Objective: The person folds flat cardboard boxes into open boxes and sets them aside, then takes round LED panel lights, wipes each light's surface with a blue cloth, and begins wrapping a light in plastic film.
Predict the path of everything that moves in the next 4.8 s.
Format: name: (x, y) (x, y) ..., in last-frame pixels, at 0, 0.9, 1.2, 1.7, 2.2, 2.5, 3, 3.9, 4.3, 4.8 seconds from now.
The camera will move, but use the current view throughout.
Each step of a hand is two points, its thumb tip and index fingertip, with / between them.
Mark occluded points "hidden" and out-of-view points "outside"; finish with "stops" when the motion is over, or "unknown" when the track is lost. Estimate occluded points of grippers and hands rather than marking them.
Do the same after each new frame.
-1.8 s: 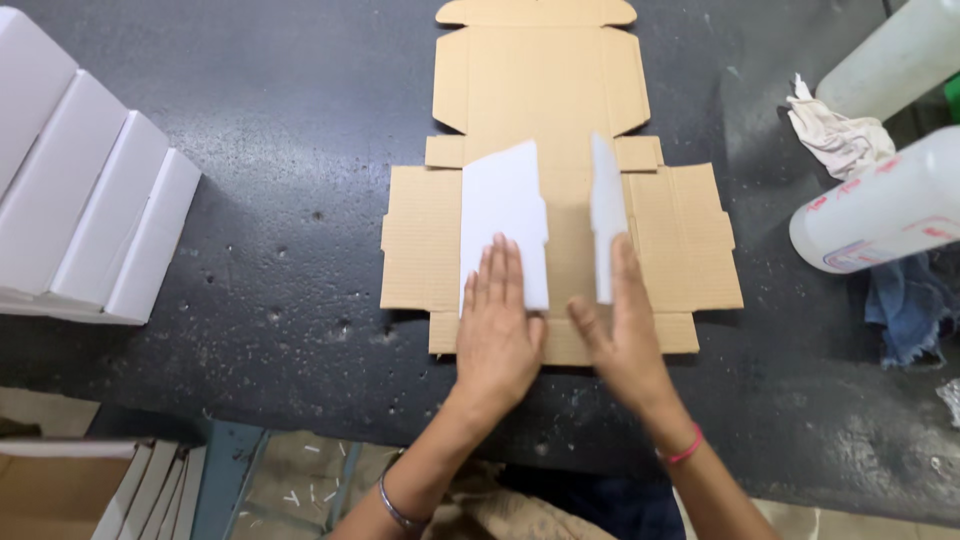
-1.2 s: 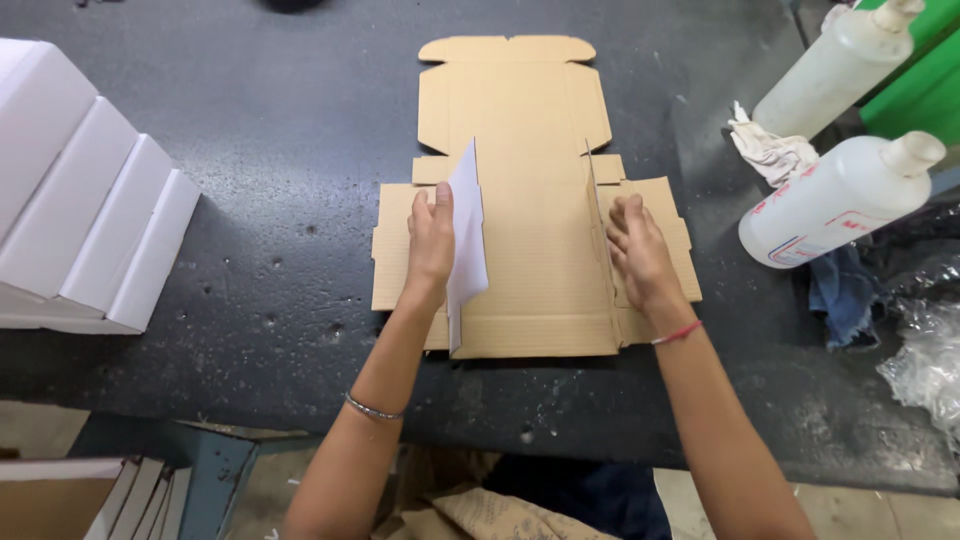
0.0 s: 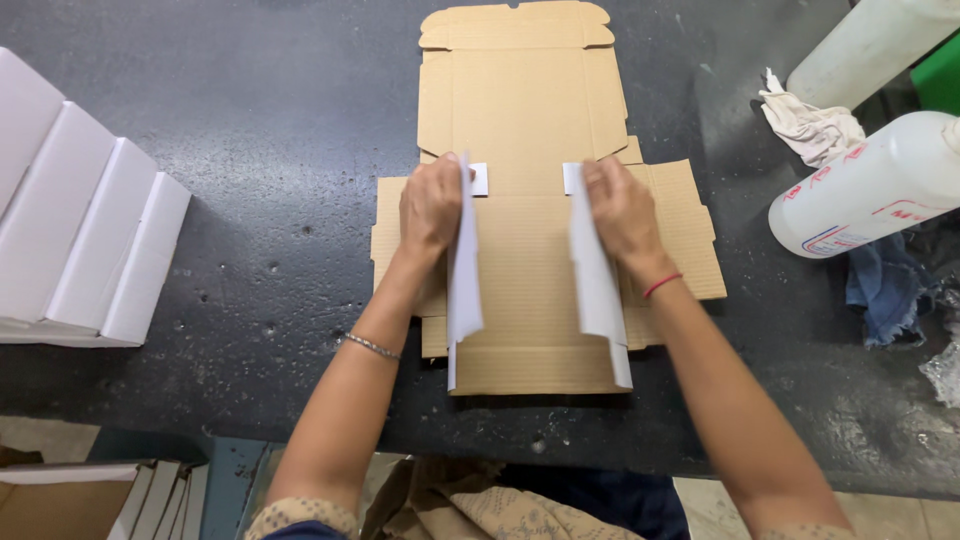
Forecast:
brown and white cardboard box: (525, 210) (540, 231) (535, 227) (534, 216) (542, 200) (540, 193) (554, 188) (553, 188) (551, 183) (553, 180)
left hand: (450, 157)/(461, 181) (464, 424)/(453, 395) (500, 406)/(502, 368) (488, 389)/(477, 343) (412, 149)/(441, 149) (423, 143)/(464, 152) (420, 171)/(442, 172) (504, 236)/(456, 216) (472, 232)/(451, 201) (480, 270)/(444, 207)
right hand: (590, 165)/(592, 184) (744, 387)/(703, 372) (601, 406)/(609, 378) (587, 371)/(562, 340) (606, 333)/(586, 322) (608, 333)/(585, 324) (598, 355)/(527, 313) (582, 340)/(551, 322) (558, 342)/(528, 324) (573, 350)/(539, 329)

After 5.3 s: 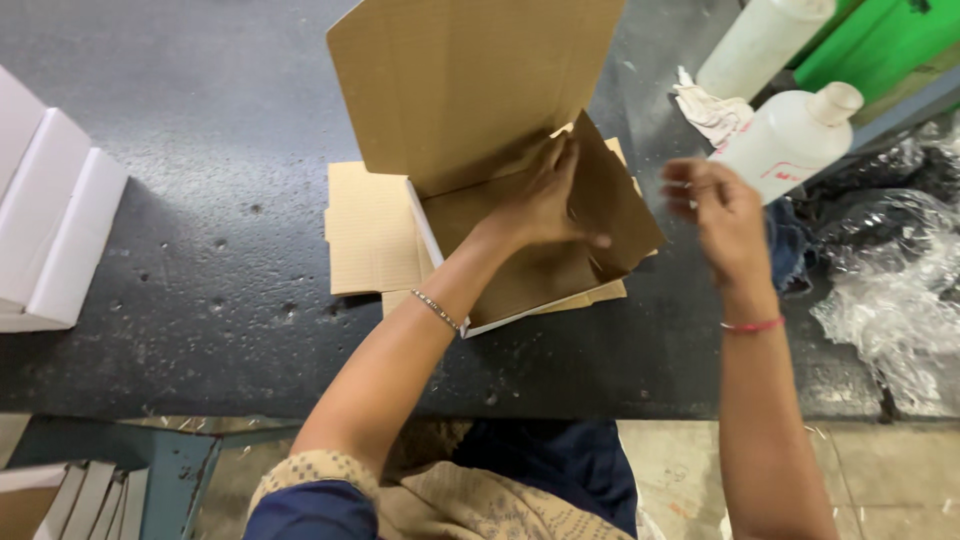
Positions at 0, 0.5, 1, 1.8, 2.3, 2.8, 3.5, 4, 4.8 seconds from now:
brown and white cardboard box: (495, 172) (497, 169) (495, 172) (484, 169) (493, 168) (502, 166) (353, 184) outside outside
brown and white cardboard box: (372, 228) (372, 228) (372, 228) (372, 228) (372, 228) (372, 228) (372, 228) (372, 228) (488, 170)
left hand: (606, 251)/(569, 136) (616, 277)/(576, 159) (623, 267)/(575, 157) (534, 230)/(530, 189) (581, 189)/(580, 195) (590, 204)/(590, 209) (457, 342)/(463, 318) (14, 492)/(12, 465) (80, 367)/(50, 340)
right hand: (697, 163)/(669, 170) (641, 203)/(631, 195) (635, 203)/(625, 200) (561, 243)/(589, 218) (591, 230)/(599, 222) (594, 251)/(608, 229) (525, 238)/(519, 253) (516, 262)/(509, 264) (637, 243)/(668, 225)

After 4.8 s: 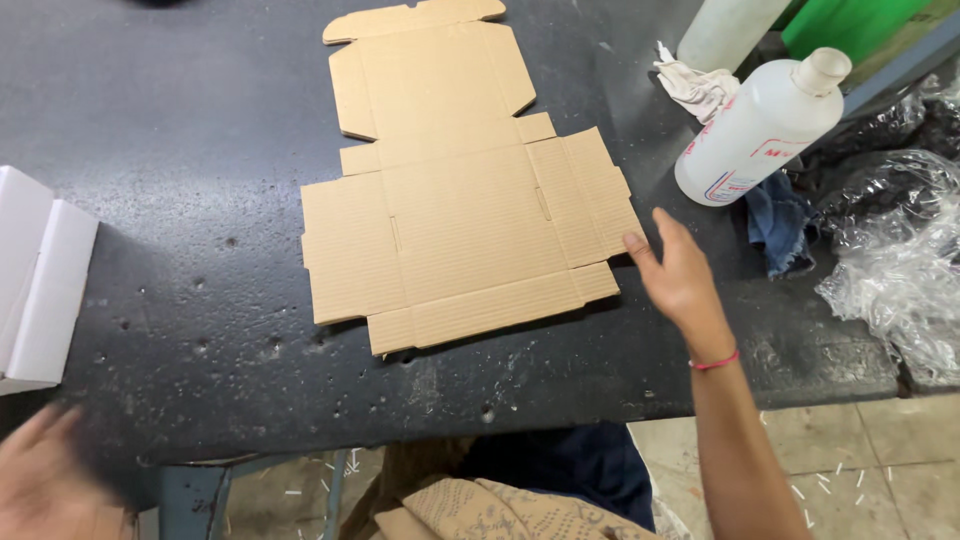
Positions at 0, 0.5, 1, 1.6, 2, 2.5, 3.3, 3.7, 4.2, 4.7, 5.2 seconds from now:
brown and white cardboard box: (454, 187) (453, 187) (441, 168) (441, 166) (459, 180) (458, 178) (460, 188) (450, 198) (452, 205) (461, 193) (469, 180)
left hand: (72, 426)/(38, 402) (352, 293)/(289, 278) (372, 287)/(369, 264) (479, 285)/(441, 236) (364, 161)/(366, 174) (418, 184)/(404, 150) (351, 117)/(382, 168) (317, 332)/(322, 321) (425, 361)/(416, 325) (370, 333)/(362, 298) (344, 135)/(375, 141)
right hand: (628, 233)/(659, 211) (638, 228)/(627, 228) (588, 250)/(583, 219) (493, 276)/(505, 237) (559, 152)/(545, 159) (502, 183)/(525, 145) (556, 99)/(535, 150) (673, 260)/(640, 269) (522, 371)/(530, 336) (542, 318)/(516, 301) (546, 304)/(523, 296)

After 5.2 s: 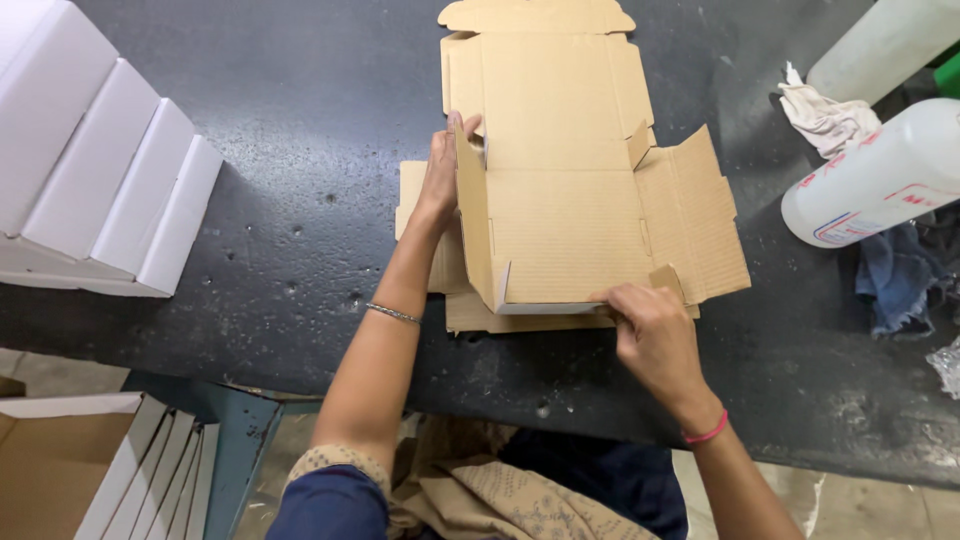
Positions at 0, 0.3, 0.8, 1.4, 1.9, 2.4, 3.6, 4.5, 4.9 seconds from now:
left hand: (451, 115)/(474, 125) (435, 135)/(483, 152) (459, 157)/(453, 163) (482, 174)/(477, 166) (513, 184)/(477, 155) (478, 232)/(462, 211) (690, 270)/(650, 146) (687, 282)/(648, 177) (603, 231)/(606, 186)
right hand: (621, 314)/(599, 301) (611, 315)/(593, 305) (565, 335)/(513, 304) (561, 334)/(511, 284) (549, 323)/(520, 289) (545, 325)/(533, 302) (807, 200)/(780, 206) (709, 223)/(692, 218) (638, 255)/(667, 224)

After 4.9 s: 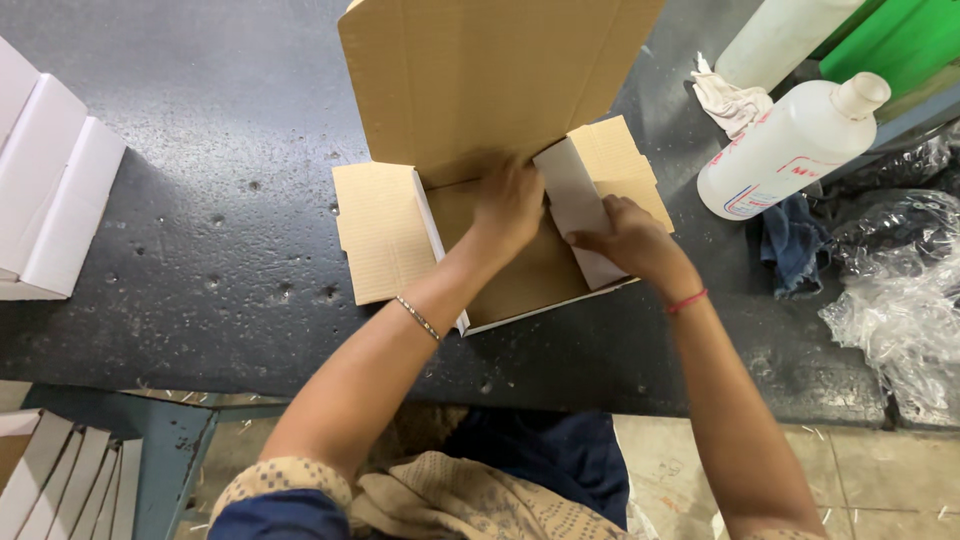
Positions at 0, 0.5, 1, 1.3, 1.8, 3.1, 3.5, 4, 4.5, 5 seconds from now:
brown and white cardboard box: (495, 165) (502, 164) (501, 166) (506, 167) (404, 164) hidden hidden outside stops
brown and white cardboard box: (381, 231) (381, 231) (381, 231) (381, 231) (381, 231) (480, 175) (479, 170) (482, 158) (480, 156) (491, 160)
left hand: (542, 215)/(542, 172) (594, 187)/(594, 190) (594, 300)/(570, 266) (546, 332)/(560, 307) (472, 356)/(489, 326) (267, 314)/(233, 277) (373, 251)/(308, 216) (351, 247)/(356, 226) (505, 274)/(463, 215) (406, 140)/(398, 151)
right hand: (573, 237)/(599, 206) (592, 229)/(605, 205) (599, 245)/(614, 212) (616, 263)/(625, 230) (580, 224)/(578, 225) (666, 224)/(698, 201) (645, 247)/(663, 230) (628, 243)/(619, 226) (506, 264)/(547, 210) (608, 158)/(577, 161)

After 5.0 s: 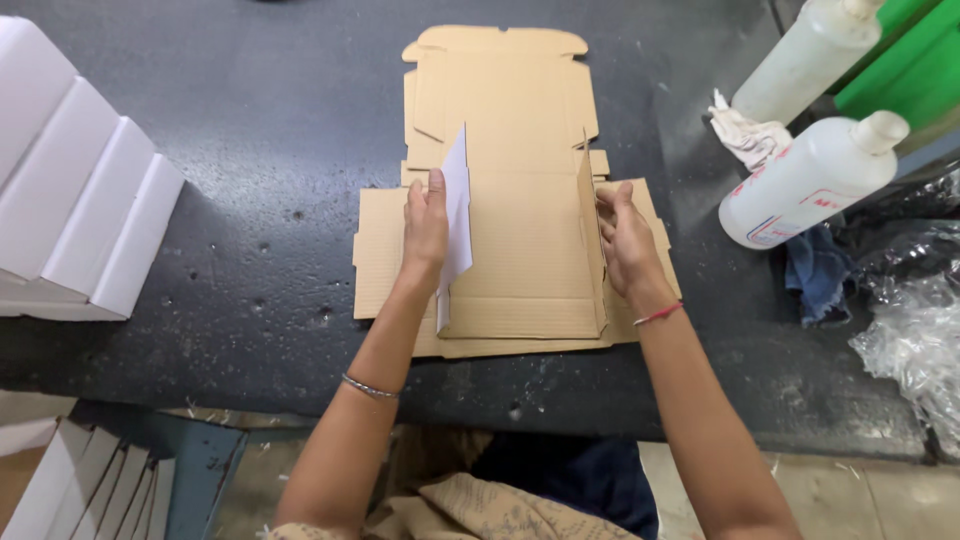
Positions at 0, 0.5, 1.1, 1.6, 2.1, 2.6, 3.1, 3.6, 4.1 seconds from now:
brown and white cardboard box: (518, 192) (516, 200) (515, 204) (513, 216) (514, 223) (515, 213) (519, 201) stops
left hand: (438, 174)/(428, 183) (460, 203)/(448, 167) (450, 152)/(459, 171) (352, 267)/(369, 269) (444, 364)/(458, 307) (385, 300)/(387, 279) (414, 145)/(443, 156) (406, 164)/(433, 185) (447, 202)/(440, 196)
right hand: (628, 190)/(597, 192) (578, 202)/(592, 175) (580, 160)/(579, 188) (734, 261)/(681, 264) (559, 382)/(566, 351) (561, 340)/(539, 328) (561, 335)/(543, 324) (561, 341)/(502, 304) (532, 335)/(482, 318)

